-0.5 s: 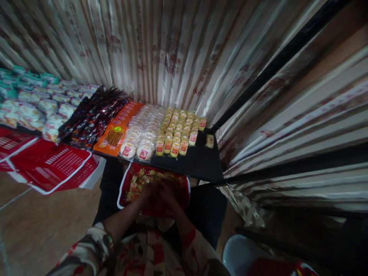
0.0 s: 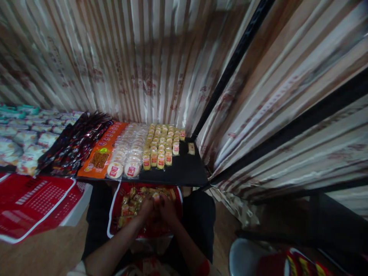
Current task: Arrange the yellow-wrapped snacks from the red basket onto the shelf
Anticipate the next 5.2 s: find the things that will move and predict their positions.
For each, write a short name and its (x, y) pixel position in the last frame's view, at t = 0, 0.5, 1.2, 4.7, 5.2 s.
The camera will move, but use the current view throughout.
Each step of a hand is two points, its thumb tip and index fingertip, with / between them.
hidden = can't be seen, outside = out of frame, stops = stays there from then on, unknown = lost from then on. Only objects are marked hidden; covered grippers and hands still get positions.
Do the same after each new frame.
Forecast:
yellow-wrapped snack with red label: (156, 199) (172, 192) (186, 163) hidden (183, 140)
left hand: (152, 199)/(157, 199) (169, 187)/(171, 186) (183, 165)/(184, 164) unknown
right hand: (160, 201)/(157, 195) (175, 194)/(173, 186) (190, 168)/(189, 162) unknown

